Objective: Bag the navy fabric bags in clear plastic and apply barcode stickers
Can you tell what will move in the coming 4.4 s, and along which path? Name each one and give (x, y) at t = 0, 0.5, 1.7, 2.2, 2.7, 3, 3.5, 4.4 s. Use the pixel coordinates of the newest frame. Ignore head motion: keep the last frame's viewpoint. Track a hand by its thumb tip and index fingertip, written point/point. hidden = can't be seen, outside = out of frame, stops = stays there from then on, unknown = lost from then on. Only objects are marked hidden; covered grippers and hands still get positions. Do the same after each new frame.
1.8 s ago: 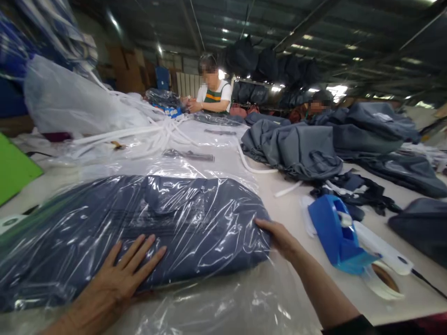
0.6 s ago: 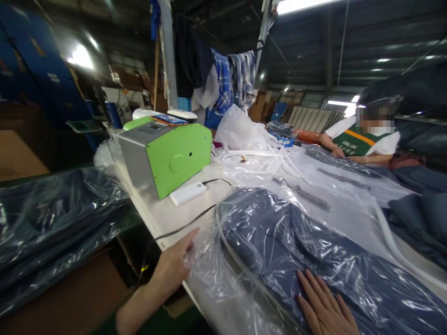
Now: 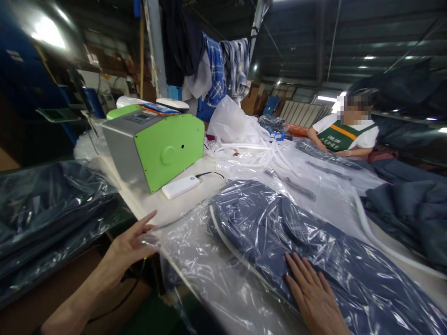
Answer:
navy fabric bag: (307, 251) (307, 251) (301, 246) (301, 250) (312, 260) (313, 268) (306, 261) (273, 240)
clear plastic bag: (283, 274) (295, 293) (277, 260) (280, 265) (279, 277) (275, 282) (263, 273) (247, 263)
left hand: (160, 243)/(157, 219) (162, 240)/(163, 224) (240, 256)/(238, 251) unknown
right hand: (291, 288)/(278, 267) (287, 279)/(282, 256) (288, 282)/(279, 262) (278, 291)/(283, 258) (283, 296)/(283, 257) (278, 297)/(269, 259) (264, 291)/(266, 258) outside

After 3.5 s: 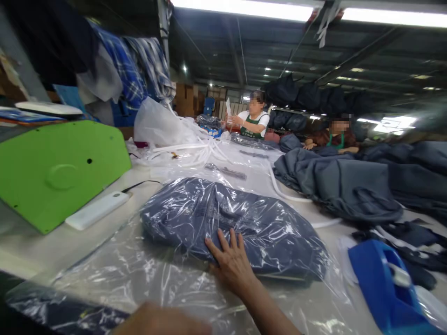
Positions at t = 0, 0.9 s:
navy fabric bag: (234, 228) (209, 223)
left hand: (194, 305)/(207, 289) (208, 265)/(218, 237)
right hand: (208, 269)/(206, 241) outside

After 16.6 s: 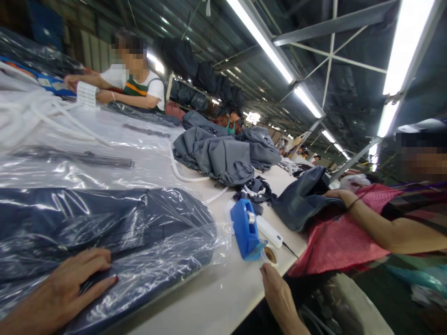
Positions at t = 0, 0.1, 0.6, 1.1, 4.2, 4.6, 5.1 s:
navy fabric bag: (91, 247) (74, 251) (39, 264) (70, 250) hidden hidden hidden
clear plastic bag: (98, 251) (83, 255) (52, 266) (80, 256) hidden hidden hidden
strip of clear tape: (262, 262) (264, 258) (191, 247) (188, 227) hidden hidden hidden
strip of clear tape: hidden hidden hidden hidden hidden (265, 255) (181, 271)
left hand: (114, 271)/(112, 272) (116, 274)/(112, 273) (117, 274)/(116, 273) (118, 278)/(120, 267) unknown
right hand: (262, 271)/(264, 276) (267, 271)/(264, 272) (197, 235)/(201, 242) (192, 235)/(194, 231) (257, 228)/(259, 232) (273, 251)/(270, 252) unknown

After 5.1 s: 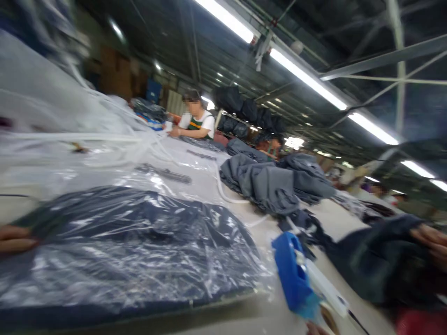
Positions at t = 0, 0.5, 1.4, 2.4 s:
navy fabric bag: hidden (137, 235) (113, 239) (121, 238)
clear plastic bag: hidden (130, 239) (103, 244) (119, 243)
strip of clear tape: (234, 285) (102, 248) (59, 238) (103, 214)

